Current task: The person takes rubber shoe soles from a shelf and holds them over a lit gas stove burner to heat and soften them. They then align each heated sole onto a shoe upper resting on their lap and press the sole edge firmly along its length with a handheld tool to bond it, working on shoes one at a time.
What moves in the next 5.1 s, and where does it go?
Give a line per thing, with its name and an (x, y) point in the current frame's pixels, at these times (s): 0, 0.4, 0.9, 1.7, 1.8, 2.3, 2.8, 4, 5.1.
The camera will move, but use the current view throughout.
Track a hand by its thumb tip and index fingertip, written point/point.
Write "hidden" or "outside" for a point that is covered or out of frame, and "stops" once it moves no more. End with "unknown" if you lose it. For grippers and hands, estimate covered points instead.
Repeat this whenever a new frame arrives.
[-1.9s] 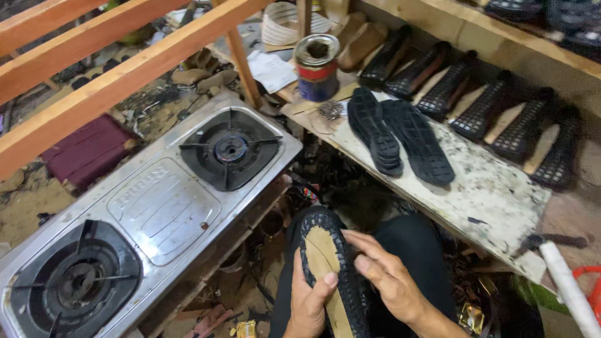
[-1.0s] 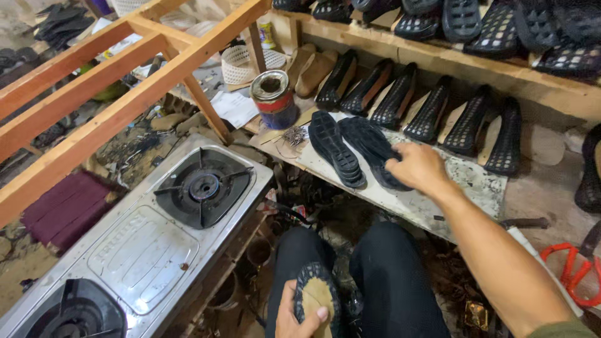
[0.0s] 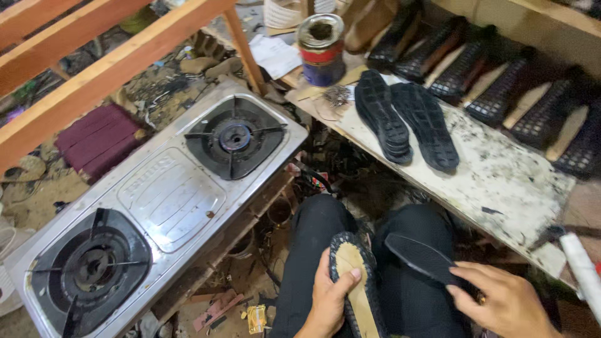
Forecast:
black woven shoe upper on a wooden last: (357, 289) (358, 273) (342, 259) (380, 305) (388, 317) (382, 303) (380, 305) (381, 329) outside
black rubber sole: (432, 263) (362, 164) (146, 161) (452, 252) (464, 297) outside (395, 336) outside outside
left hand: (358, 272)/(350, 245) (361, 270)/(356, 240) (366, 251)/(354, 224) (367, 284)/(353, 245) (372, 292)/(358, 246) (352, 279)/(373, 264) (355, 290)/(373, 268) (361, 332)/(366, 315) outside
right hand: (454, 292)/(455, 269) (389, 190)/(394, 183) (182, 159)/(189, 160) (440, 261)/(432, 242) (454, 310)/(442, 284) outside outside/(394, 337) outside outside

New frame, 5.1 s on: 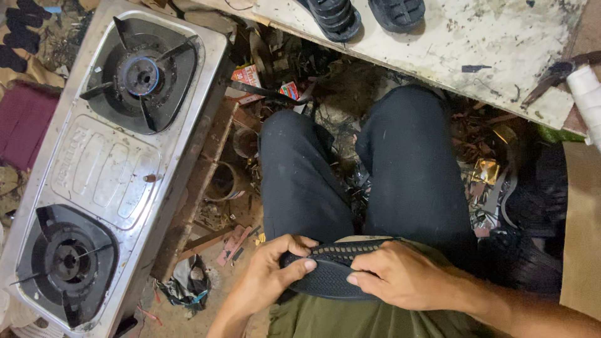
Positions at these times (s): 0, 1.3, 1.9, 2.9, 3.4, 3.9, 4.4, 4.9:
black woven shoe upper on a wooden last: (346, 250) (365, 183) (363, 174) (369, 210) (373, 208) (358, 232) (338, 252) (333, 254)
black rubber sole: (336, 280) (371, 224) (370, 202) (379, 229) (380, 227) (360, 246) (338, 276) (332, 276)
left hand: (311, 264)/(305, 258) (351, 222)/(343, 203) (354, 178)/(346, 177) (383, 202)/(375, 164) (388, 225)/(362, 186) (366, 258)/(354, 230) (314, 283)/(313, 256) (325, 286)/(318, 261)
right hand: (353, 278)/(370, 280) (390, 200)/(385, 183) (386, 189)/(390, 174) (398, 219)/(404, 200) (395, 243)/(409, 217) (371, 256)/(382, 240) (363, 280)/(371, 263) (347, 273)/(364, 270)

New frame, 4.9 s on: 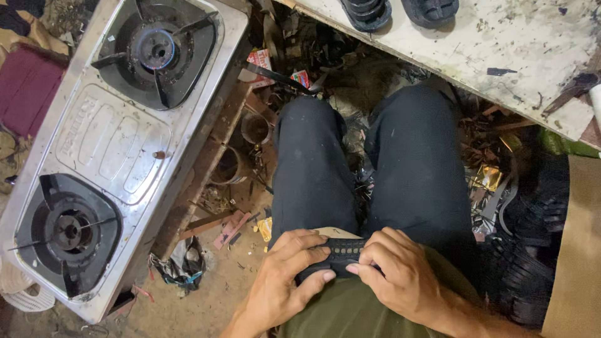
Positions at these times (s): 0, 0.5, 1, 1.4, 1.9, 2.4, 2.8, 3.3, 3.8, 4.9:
black woven shoe upper on a wooden last: (340, 248) (346, 257) (356, 262) (370, 270) (374, 286) (353, 240) (354, 250) (364, 245) (371, 249) (368, 234)
black rubber sole: (338, 269) (347, 278) (364, 279) (381, 285) (381, 303) (370, 250) (357, 272) (367, 267) (377, 272) (375, 256)
cobbler's hammer with white wrapped handle: (593, 96) (593, 96) (593, 96) (593, 96) (593, 96) (593, 96) (593, 96) (593, 96) (593, 96) outside
left hand: (330, 278)/(325, 253) (329, 287)/(321, 271) (348, 300)/(346, 247) (372, 301)/(373, 258) (367, 318)/(369, 274) (341, 263)/(334, 217) (315, 281)/(321, 252) (353, 278)/(355, 253) (351, 282)/(351, 260) (323, 175)/(348, 179)
right hand: (352, 267)/(369, 265) (364, 275)/(385, 265) (378, 284)/(380, 242) (379, 290)/(383, 252) (391, 302)/(390, 275) (410, 258)/(393, 208) (389, 275)/(383, 245) (374, 273)/(385, 267) (395, 276)/(390, 243) outside

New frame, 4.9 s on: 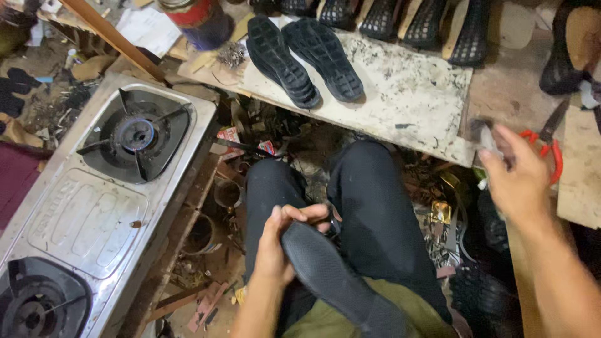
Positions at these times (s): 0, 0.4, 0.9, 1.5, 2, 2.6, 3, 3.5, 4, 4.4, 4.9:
black woven shoe upper on a wooden last: (329, 263) (348, 265) (342, 265) (334, 238) (339, 243) (338, 238) (359, 308) (387, 277) (318, 228) (323, 230) (322, 232)
black rubber sole: (338, 282) (368, 264) (361, 262) (352, 232) (356, 242) (347, 238) (369, 305) (419, 298) (337, 225) stops
cobbler's hammer with white wrapped handle: (492, 146) (430, 267) (402, 267) (397, 234) (394, 221) (429, 259) (452, 294) (467, 286) (411, 313) (400, 283) (393, 265)
left hand: (284, 217)/(306, 218) (323, 202)/(317, 188) (331, 199)/(324, 191) (322, 189)/(326, 185) (354, 218)/(324, 193) (363, 261)/(345, 217) (383, 327)/(370, 275) (395, 331)/(396, 290) (306, 229)/(345, 232) (313, 239)/(349, 239) (312, 240)/(350, 241)
right hand: (479, 156)/(493, 131) (413, 246)/(401, 229) (379, 254)/(377, 242) (379, 220)/(371, 214) (361, 208)/(359, 206) (388, 247)/(381, 227) (410, 298)/(393, 278) (425, 270)/(418, 242) (384, 310)/(382, 282) (372, 274)/(372, 261) (367, 251)/(367, 252)

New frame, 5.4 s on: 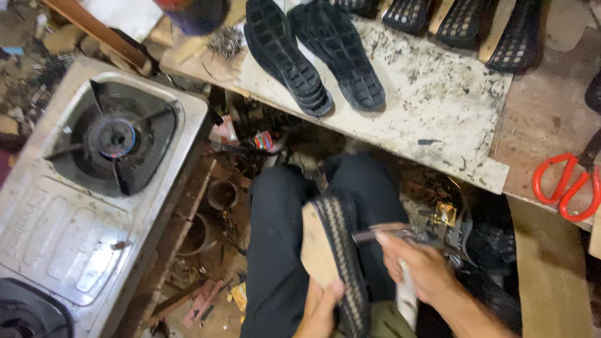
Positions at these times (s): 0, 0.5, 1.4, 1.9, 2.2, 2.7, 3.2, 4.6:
black woven shoe upper on a wooden last: (331, 258) (330, 272) (333, 253) (330, 287) (343, 337) (340, 319) (329, 259) (334, 257)
black rubber sole: (357, 258) (352, 271) (355, 254) (361, 287) (374, 337) (378, 315) (353, 261) (356, 255)
cobbler's hammer with white wrapped handle: (408, 268) (402, 289) (411, 254) (438, 300) (451, 325) outside (437, 311) (408, 280)
left hand: (326, 269)/(336, 250) (330, 230)/(327, 219) (346, 251)/(335, 231) (349, 317)/(337, 269) outside/(349, 314) (291, 315)/(293, 292) (319, 264)/(347, 262) (330, 269)/(343, 258)
right hand: (384, 239)/(374, 243) (381, 263)/(372, 258) (380, 246)/(372, 241) (397, 294)/(383, 274) (417, 334)/(400, 309) outside/(361, 274) (408, 306)/(395, 280) (380, 266)/(377, 267)

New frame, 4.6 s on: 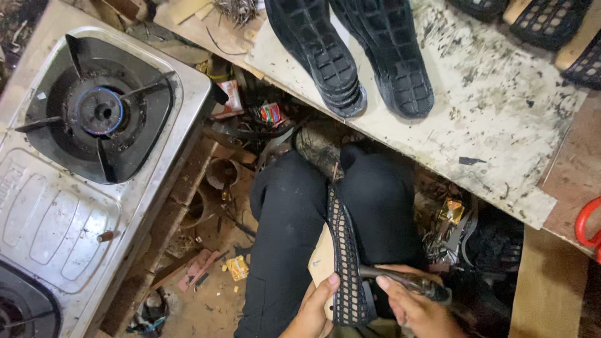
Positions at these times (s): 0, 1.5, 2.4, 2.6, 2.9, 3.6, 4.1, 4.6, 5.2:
black woven shoe upper on a wooden last: (338, 261) (342, 278) (343, 272) (341, 275) (351, 294) (345, 229) (336, 231) (341, 228) (351, 221)
black rubber sole: (362, 263) (366, 281) (365, 273) (362, 277) (376, 313) (348, 220) (340, 224) (347, 220) (357, 215)
cobbler's hammer with white wrapped handle: (413, 296) (425, 315) (419, 310) (424, 319) (407, 322) (385, 285) (420, 288) outside (503, 333)
left hand: (334, 275)/(347, 262) (343, 287)/(343, 259) (344, 278)/(347, 254) (339, 283)/(348, 265) (345, 309)/(352, 265) (296, 233)/(292, 208) (295, 226)/(293, 204) (293, 225)/(289, 203) (327, 241)/(324, 187)
right hand: (386, 278)/(381, 276) (406, 308)/(390, 294) (394, 305)/(398, 311) (403, 307)/(398, 312) (394, 334)/(394, 318) (394, 307)/(389, 270) (407, 321)/(404, 284) outside/(439, 326) (445, 337)/(439, 305)

